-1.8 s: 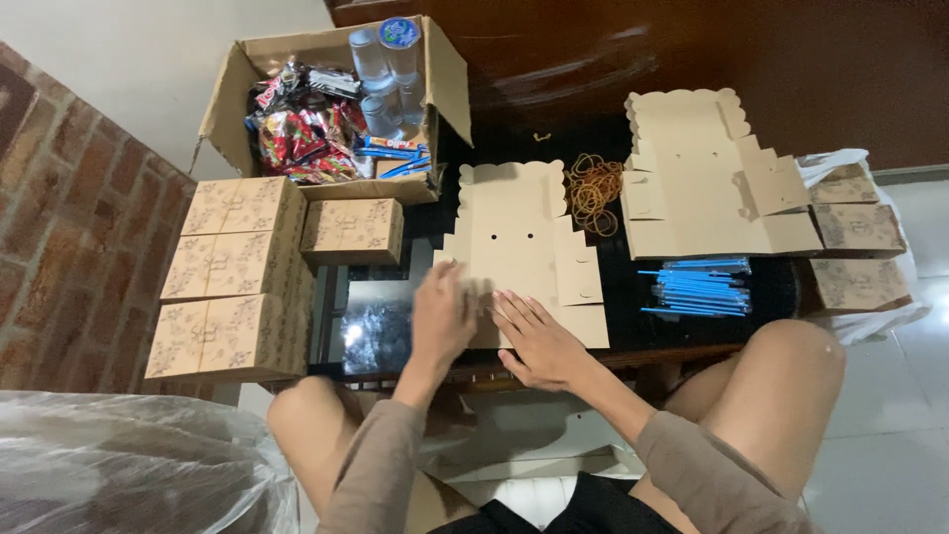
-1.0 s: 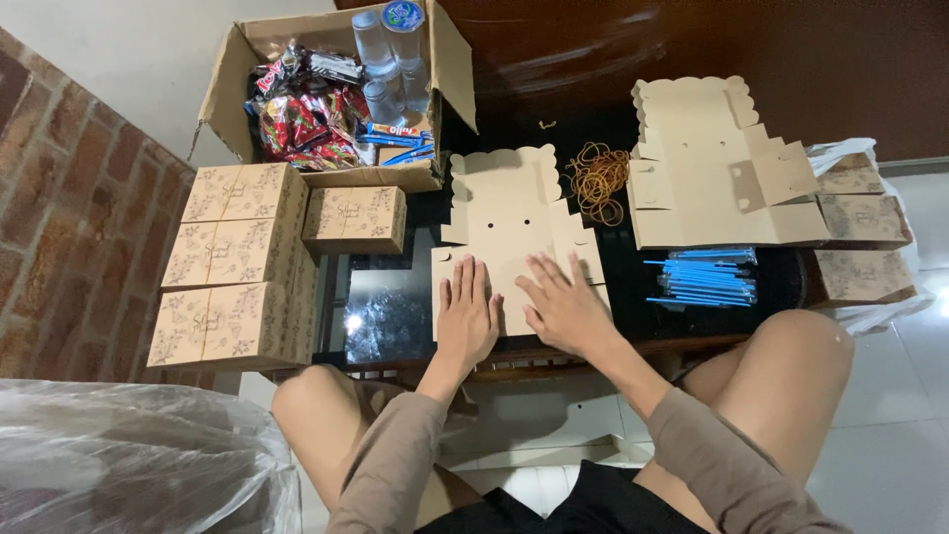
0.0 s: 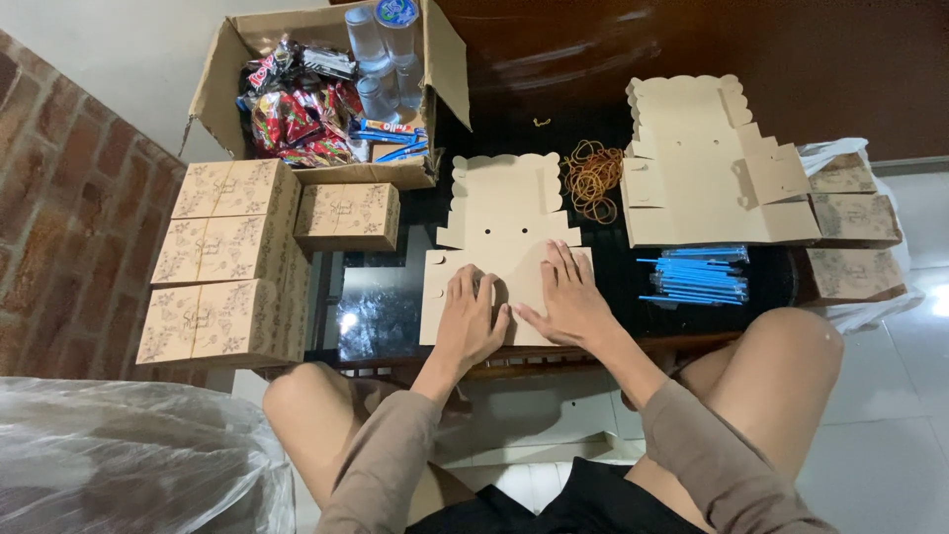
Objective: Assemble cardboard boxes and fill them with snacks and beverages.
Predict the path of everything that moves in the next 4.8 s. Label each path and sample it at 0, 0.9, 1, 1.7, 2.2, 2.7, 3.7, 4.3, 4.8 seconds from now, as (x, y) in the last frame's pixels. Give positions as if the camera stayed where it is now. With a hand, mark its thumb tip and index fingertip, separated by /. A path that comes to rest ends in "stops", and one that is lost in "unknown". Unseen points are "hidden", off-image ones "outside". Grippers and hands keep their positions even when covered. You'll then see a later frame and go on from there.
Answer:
left hand: (506, 309)/(496, 283) (498, 299)/(468, 254) (495, 297)/(473, 255) (497, 294)/(461, 256) (491, 301)/(471, 260) (479, 360)/(489, 280) (458, 287)/(455, 292) (459, 299)/(463, 277) (505, 313)/(516, 279)
right hand: (513, 310)/(543, 267) (531, 292)/(536, 253) (530, 292)/(530, 254) (523, 303)/(532, 261) (520, 307)/(538, 256) (525, 359)/(528, 270) (570, 279)/(566, 223) (570, 283)/(557, 241) (517, 304)/(510, 263)

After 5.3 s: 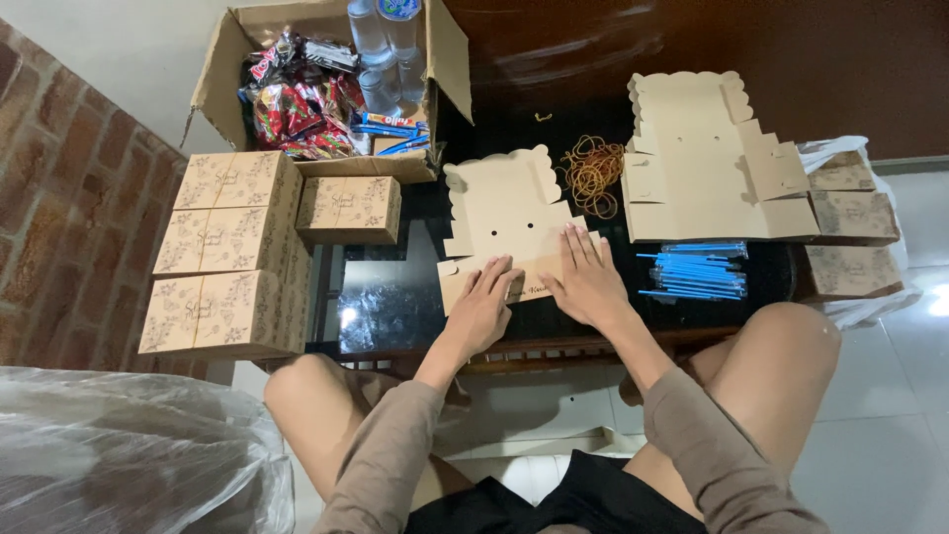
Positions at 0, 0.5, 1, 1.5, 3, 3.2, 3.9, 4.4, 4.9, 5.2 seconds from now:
flat kraft cardboard snack box blank: (513, 237) (497, 251) (519, 237) stops
left hand: (501, 307)/(520, 272) (511, 312)/(526, 273) (490, 287)/(491, 256) (491, 287)/(498, 262) (457, 278)/(473, 261) (456, 267)/(457, 251) (473, 280)/(448, 234) (463, 265)/(453, 250) (457, 266)/(453, 254) (449, 264)/(452, 251)
right hand: (540, 276)/(561, 238) (524, 299)/(530, 259) (538, 280)/(553, 244) (535, 280)/(552, 243) (591, 262)/(574, 237) (589, 248)/(591, 249) (564, 252)/(609, 219) (567, 247)/(612, 210) (572, 258)/(606, 220) (570, 257)/(616, 218)

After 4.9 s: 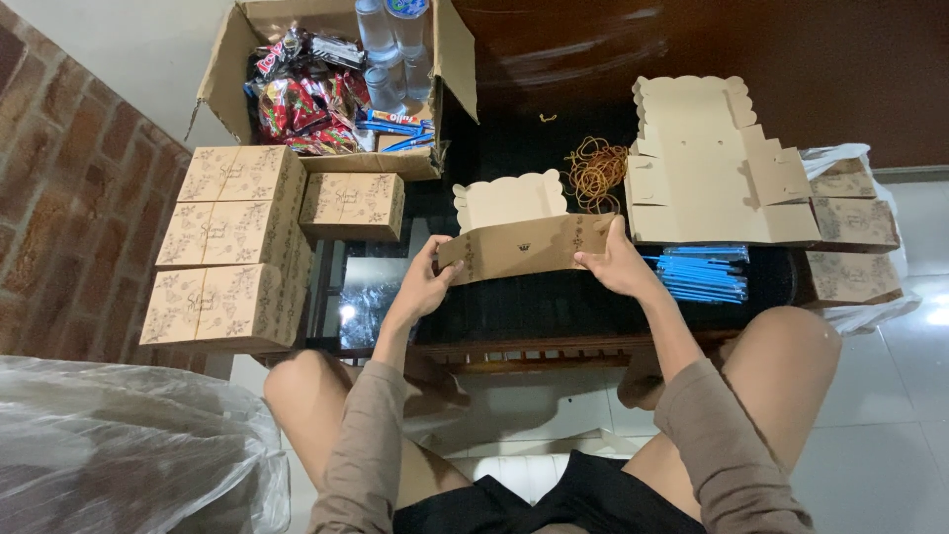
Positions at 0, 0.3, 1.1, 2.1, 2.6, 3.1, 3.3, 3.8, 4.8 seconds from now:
left hand: (459, 263)/(455, 250) (451, 260)/(454, 248) (462, 244)/(452, 259) (528, 297)/(516, 259) (536, 304)/(504, 260) (523, 298)/(495, 258) (563, 339)/(551, 287) (516, 293)/(482, 255) (555, 332)/(543, 283)
right hand: (574, 257)/(609, 220) (572, 257)/(619, 218) (585, 242)/(593, 233) (529, 265)/(527, 238) (531, 282)/(535, 241) (558, 262)/(581, 233) (559, 263)/(582, 232) (542, 271)/(564, 232) (550, 269)/(572, 238)

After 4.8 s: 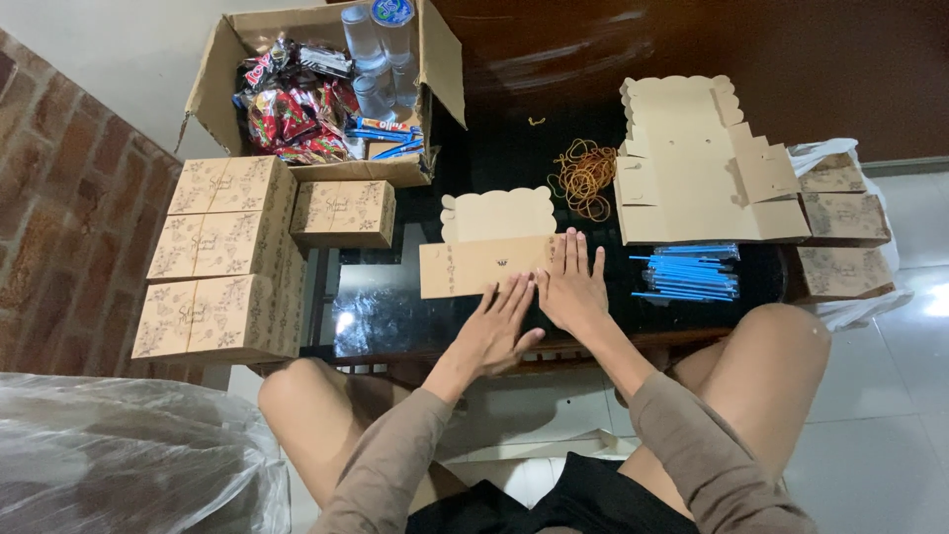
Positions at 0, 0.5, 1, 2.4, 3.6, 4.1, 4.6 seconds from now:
flat kraft cardboard snack box blank: (500, 245) (507, 236) (504, 240) (506, 254) (515, 262) stops
left hand: (546, 335)/(533, 287) (462, 280)/(434, 239) (469, 274)/(464, 250) (468, 292)/(469, 288) (489, 235)/(498, 211) (495, 248)/(511, 194) (519, 243)/(503, 195)
right hand: (540, 272)/(561, 241) (534, 278)/(561, 223) (550, 276)/(548, 246) (543, 277)/(543, 268) (521, 238)/(510, 192) (530, 236)/(542, 196) (526, 235)/(541, 195)

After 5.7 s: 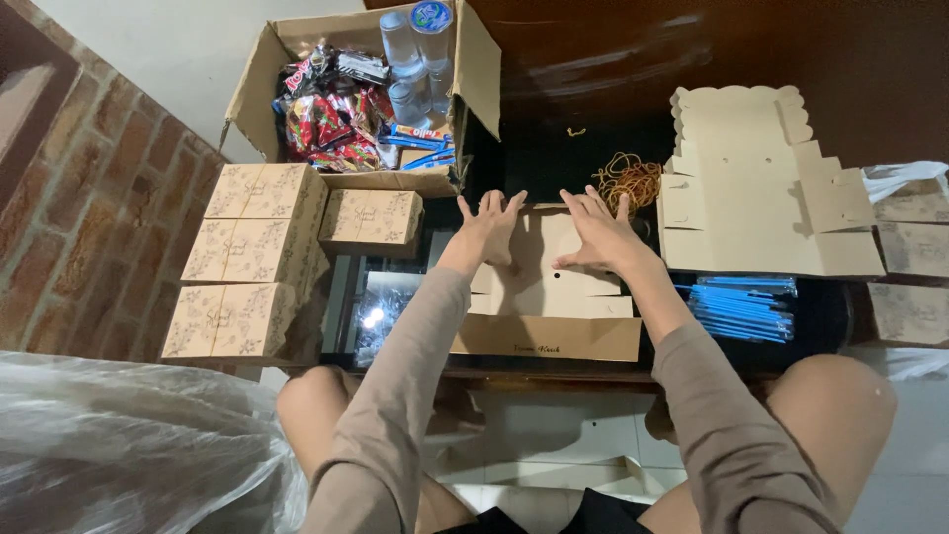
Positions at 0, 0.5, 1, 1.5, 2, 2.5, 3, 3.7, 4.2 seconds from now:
flat kraft cardboard snack box blank: (541, 286) (545, 290) (551, 374) (556, 370) (542, 320) (543, 312) (552, 308) (555, 318) (562, 322)
left hand: (501, 264)/(522, 194) (517, 252)/(525, 210) (500, 298)/(514, 280) (533, 303)/(520, 266) (502, 230)/(513, 218) (503, 245)/(518, 209) (494, 258)/(509, 223) (519, 307)/(536, 287) (524, 303)/(522, 263)
right hand: (552, 269)/(560, 194) (558, 260)/(570, 211) (555, 305)/(558, 267) (543, 292)/(548, 258) (540, 258)/(544, 224) (544, 260)/(548, 195) (553, 253)/(554, 224) (568, 302)/(545, 276) (522, 305)/(525, 273)

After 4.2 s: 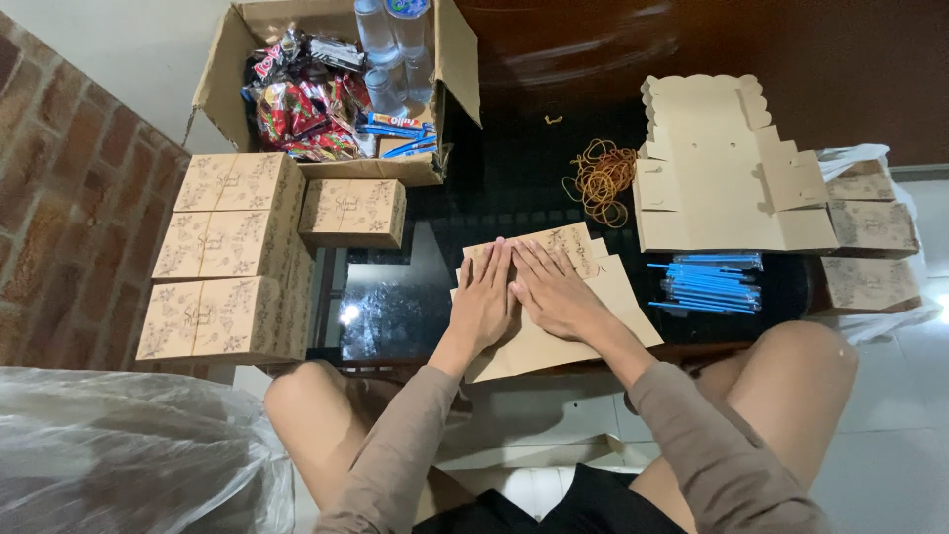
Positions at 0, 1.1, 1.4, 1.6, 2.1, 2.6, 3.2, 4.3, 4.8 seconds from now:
flat kraft cardboard snack box blank: (549, 303) (507, 314) (503, 308) (502, 305) (510, 303) (511, 304) (512, 304) (520, 305) (526, 312)
left hand: (512, 286)/(508, 247) (516, 342)/(516, 290) (477, 321)/(480, 276) (516, 314)/(517, 264) (481, 272)/(461, 240) (485, 275)/(464, 241) (534, 301)/(529, 251) (466, 245)/(464, 243) (464, 247)/(452, 218)
right hand: (511, 288)/(511, 257) (519, 289)/(522, 254) (519, 284)/(522, 249) (524, 281)/(519, 247) (522, 282)/(538, 240) (511, 290)/(519, 241) (532, 270)/(547, 233) (570, 241)/(566, 248) (557, 244)/(561, 219)

